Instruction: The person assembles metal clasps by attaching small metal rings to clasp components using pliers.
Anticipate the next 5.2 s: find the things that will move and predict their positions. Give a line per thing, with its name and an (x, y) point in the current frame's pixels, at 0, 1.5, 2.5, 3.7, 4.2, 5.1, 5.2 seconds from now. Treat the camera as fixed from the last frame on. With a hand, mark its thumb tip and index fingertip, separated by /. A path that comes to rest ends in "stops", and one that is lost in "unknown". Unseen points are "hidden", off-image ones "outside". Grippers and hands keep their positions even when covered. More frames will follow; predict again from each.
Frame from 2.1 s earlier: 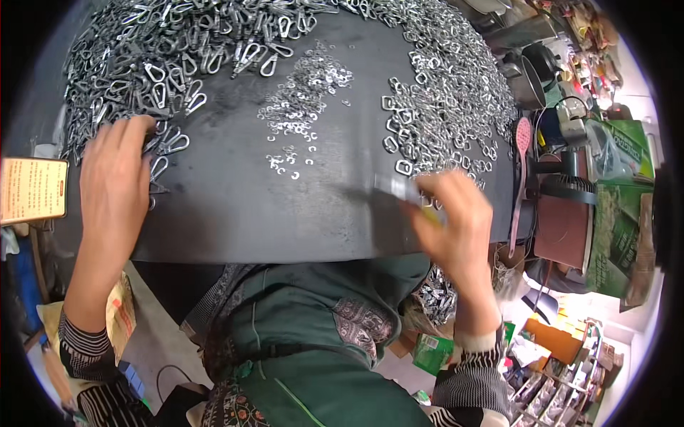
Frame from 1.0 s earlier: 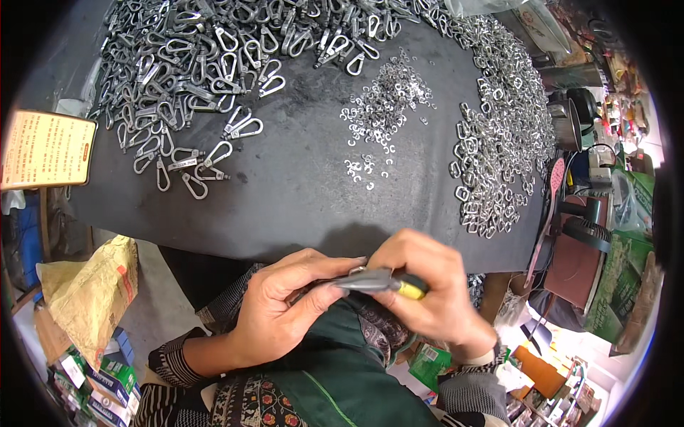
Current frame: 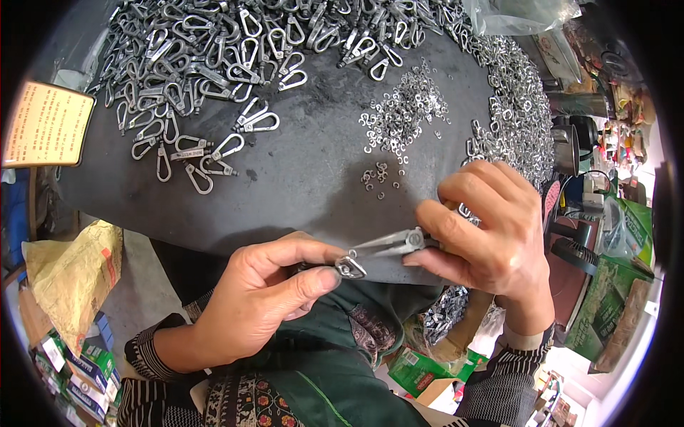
yellow-handled pliers: (411, 240) (471, 183) (406, 216) (396, 280) (394, 283) (476, 130) (472, 123)
metal snap hook: hidden (342, 295) (330, 296) (313, 290) (324, 291) hidden hidden
metal snap hook: hidden hidden hidden hidden hidden (186, 122) (169, 168)
metal snap hook: hidden hidden hidden hidden hidden (191, 146) (178, 176)
metal swivel ring: hidden hidden (357, 283) (344, 288) (351, 292) hidden hidden
left hand: (329, 276)/(344, 263) (334, 299)/(357, 277) (338, 302)/(348, 282) (326, 297)/(335, 288) (338, 300)/(344, 292) (184, 126)/(192, 80) (145, 155)/(174, 121)
right hand: (409, 259)/(435, 215) (467, 193)/(474, 186) (396, 238)/(419, 220) (388, 293)/(410, 262) (387, 291)/(411, 263) (486, 138)/(490, 137) (482, 136)/(486, 139)

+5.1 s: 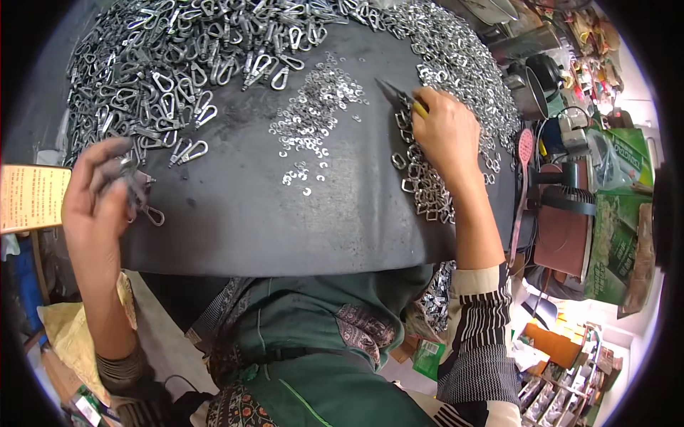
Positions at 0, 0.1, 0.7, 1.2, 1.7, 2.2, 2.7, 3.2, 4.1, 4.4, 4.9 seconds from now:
yellow-handled pliers: (406, 100) (402, 96) (365, 244) (331, 263) (325, 156) (329, 162) (357, 235) (359, 260) (339, 278) (330, 278) (322, 162)
metal snap hook: (130, 176) (122, 215) (295, 265) (298, 290) (282, 295) (285, 300) (281, 269) (291, 281) hidden hidden hidden
metal snap hook: (139, 194) (135, 222) (267, 263) hidden hidden hidden (271, 283) (279, 288) (299, 284) (314, 296) (318, 311)
metal swivel ring: hidden hidden (332, 275) (326, 291) (302, 292) (311, 294) (304, 263) (315, 282) hidden hidden hidden
metal swivel ring: hidden hidden hidden hidden hidden hidden hidden hidden (343, 268) (342, 283) (340, 306)
left hand: (129, 180)/(127, 142) (101, 209)/(120, 178) (293, 263)/(293, 246) (305, 297)/(319, 278) (286, 297)/(300, 288) (296, 308)/(307, 291) (291, 274)/(301, 265) (304, 288)/(313, 277) (290, 289)/(301, 258) (301, 291)/(315, 272) (305, 316)/(316, 300)
right hand: (418, 105)/(424, 102) (415, 104)/(422, 106) (338, 276)/(336, 264) (331, 278)/(338, 247) (343, 163)/(344, 138) (347, 170)/(343, 143) (364, 247)/(373, 213) (356, 271)/(367, 234) (362, 268)/(355, 251) (334, 285)/(331, 264) (345, 164)/(334, 139)

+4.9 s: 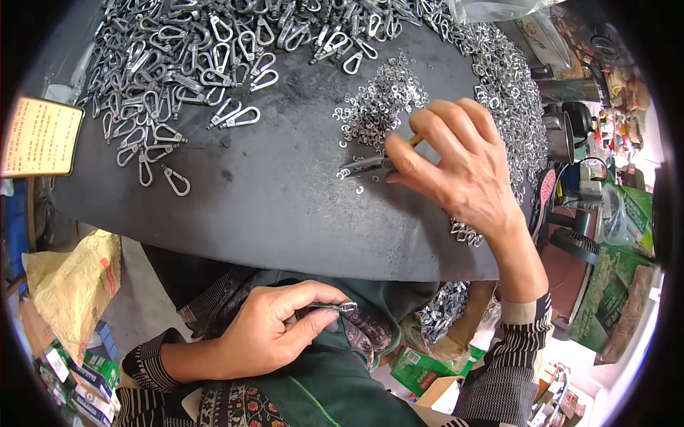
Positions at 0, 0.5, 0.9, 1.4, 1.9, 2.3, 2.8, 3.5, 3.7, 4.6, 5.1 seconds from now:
yellow-handled pliers: (383, 163) (382, 159) (394, 244) (387, 249) (389, 307) (479, 122) (462, 149) (392, 278) (381, 270) (408, 212) (403, 209)
metal snap hook: (326, 307) (335, 320) (318, 269) (320, 260) (291, 298) (283, 273) (283, 273) hidden hidden hidden hidden
metal snap hook: (242, 117) (242, 117) (242, 117) (242, 117) (242, 117) (252, 118) (272, 179) (307, 270) (312, 272) (312, 290) (308, 299)
metal snap hook: (224, 112) (224, 112) (224, 112) (224, 112) (231, 109) (236, 107) (244, 166) (264, 257) (272, 265) (279, 294) (276, 298)
metal swivel ring: (348, 306) (360, 319) (346, 266) (347, 259) (285, 315) (275, 278) (275, 278) hidden hidden hidden hidden
metal swivel ring: hidden hidden hidden hidden hidden hidden hidden (348, 279) (338, 278) (336, 278) (335, 300)
left hand: (328, 316)/(341, 301) (333, 323)/(350, 310) (313, 278)/(328, 264) (315, 272)/(328, 259) (226, 114)/(226, 89) (246, 122)/(237, 91) (244, 164)/(254, 147) (305, 269)/(313, 241) (311, 270)/(324, 246) (307, 292)/(328, 269) (314, 300)/(327, 290)
right hand: (402, 170)/(403, 144) (413, 161)/(404, 140) (393, 260)/(413, 205) (391, 269)/(409, 220) (389, 315)/(411, 294) (477, 136)/(484, 134) (462, 161)/(472, 157) (347, 285)/(354, 272) (339, 282)/(344, 274) (403, 231)/(425, 211) (400, 224)/(421, 206)

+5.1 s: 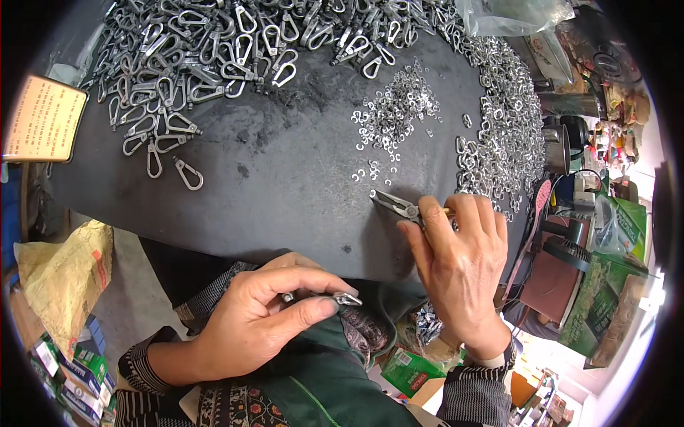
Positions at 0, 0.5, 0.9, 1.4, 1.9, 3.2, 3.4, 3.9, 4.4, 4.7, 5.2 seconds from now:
yellow-handled pliers: (411, 212) (415, 273) (413, 297) (446, 205) (453, 224) (412, 188) (413, 189) (409, 271) (395, 269) (404, 298) (468, 171)
metal snap hook: (318, 298) (330, 285) (339, 299) hidden hidden hidden hidden hidden hidden hidden hidden
metal snap hook: (287, 297) (296, 285) (305, 298) (314, 297) (347, 277) (332, 306) (333, 311) (321, 284) (326, 280) (337, 309) (306, 279)
metal swivel ring: (347, 299) (359, 287) (365, 301) hidden hidden hidden hidden hidden hidden hidden hidden
metal swivel ring: hidden hidden hidden hidden hidden (360, 303) (360, 308) (348, 283) (350, 281) (360, 306) (296, 285)
small C-shaped metal clip: (373, 193) (360, 285) hidden hidden hidden hidden hidden hidden hidden hidden hidden
left hand: (327, 299)/(338, 289) (343, 293)/(351, 282) (352, 306)/(359, 292) (317, 297)/(333, 286) (358, 281)/(376, 260) (349, 312)/(355, 304) (349, 319)/(354, 308) (332, 295)/(340, 281) (337, 291)/(345, 280) (307, 296)/(320, 253) (219, 79)/(246, 57)
right hand: (408, 227)/(429, 210) (415, 286)/(436, 252) (416, 305)/(434, 279) (451, 214)/(460, 209) (448, 231)/(456, 216) (413, 204)/(435, 199) (417, 203)/(435, 195) (403, 287)/(427, 253) (388, 279)/(411, 245) (394, 307)/(417, 278) (463, 177)/(474, 169)

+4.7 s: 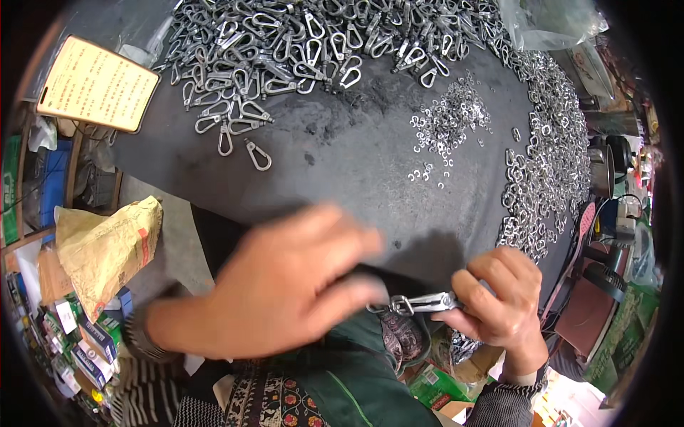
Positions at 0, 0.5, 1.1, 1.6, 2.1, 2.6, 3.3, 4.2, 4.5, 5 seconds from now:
yellow-handled pliers: (446, 301) (518, 185) (483, 205) (464, 271) (475, 181) (472, 178) (471, 251) (501, 225) (491, 260) (489, 175)
metal snap hook: (379, 306) (354, 274) hidden hidden hidden hidden hidden hidden hidden hidden
metal snap hook: hidden (313, 71) (375, 250) (399, 263) (396, 298) (397, 280) (398, 258) hidden hidden hidden
metal snap hook: hidden hidden hidden hidden hidden (363, 279) (367, 258) (404, 251) (423, 258) (398, 285)
metal swivel ring: (402, 305) (344, 277) hidden hidden hidden hidden hidden hidden hidden hidden
metal swivel ring: hidden hidden (441, 217) (423, 253) (420, 298) (424, 282) (423, 260) hidden hidden hidden
metal swivel ring: hidden hidden hidden hidden hidden hidden hidden (462, 226) (450, 247) (422, 285)
small C-shaped metal clip: hidden hidden (443, 185) (443, 185) (443, 185) (437, 183) (426, 256) hidden hidden hidden
left hand: (355, 284)/(373, 243) (289, 77)/(315, 59) (364, 260)/(388, 243) (403, 269)/(421, 248) (404, 307)/(414, 298) (405, 289)/(417, 277) (406, 263)/(417, 254) (400, 259)/(420, 237) (414, 259)/(435, 235) (399, 288)/(413, 281)
right hand: (435, 309)/(460, 282) (513, 191)/(523, 184) (442, 226)/(454, 210) (420, 271)/(437, 250) (481, 192)/(491, 169) (482, 189)/(488, 164) (473, 273)/(496, 232) (466, 236)/(473, 226) (451, 254)/(458, 247) (488, 192)/(506, 174)

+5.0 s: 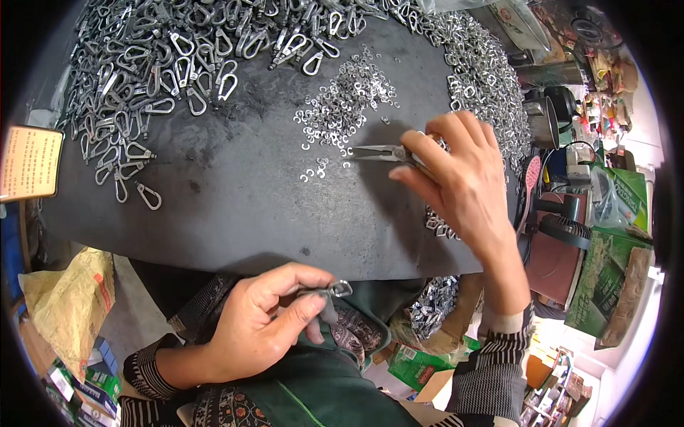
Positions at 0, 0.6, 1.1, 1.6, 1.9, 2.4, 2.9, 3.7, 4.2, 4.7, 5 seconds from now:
yellow-handled pliers: (399, 154) (390, 152) (378, 244) (348, 292) (437, 174) (397, 208) (387, 267) (382, 160) (375, 256) (381, 264) (432, 130)
metal snap hook: (315, 292) (306, 293) (297, 268) (285, 289) hidden hidden hidden hidden hidden hidden hidden
metal snap hook: hidden hidden hidden hidden (188, 62) (273, 282) (320, 276) (294, 293) (296, 276) (293, 312) hidden
metal snap hook: hidden hidden hidden hidden hidden (241, 270) hidden hidden (261, 274) (266, 314) (266, 316)
metal swivel ring: (341, 288) (334, 291) (324, 264) (292, 284) hidden hidden hidden hidden hidden hidden hidden
metal swivel ring: hidden hidden hidden hidden hidden (364, 219) (342, 263) (321, 290) (325, 274) (304, 311) hidden
left hand: (316, 296)/(332, 284) (311, 302)/(326, 284) (304, 275)/(322, 260) (193, 60)/(240, 33) (170, 83)/(191, 56) (266, 277)/(267, 260) (314, 279)/(335, 252) (299, 301)/(309, 285) (303, 284)/(312, 276) (293, 328)/(304, 307) (265, 322)/(278, 289)
right hand: (402, 173)/(418, 149) (396, 167)/(415, 147) (378, 267)/(400, 211) (351, 302)/(363, 280) (438, 184)/(445, 175) (370, 220)/(377, 215) (347, 263)/(357, 255) (386, 179)/(404, 163) (368, 273)/(386, 229) (394, 271)/(409, 249) (444, 140)/(456, 143)

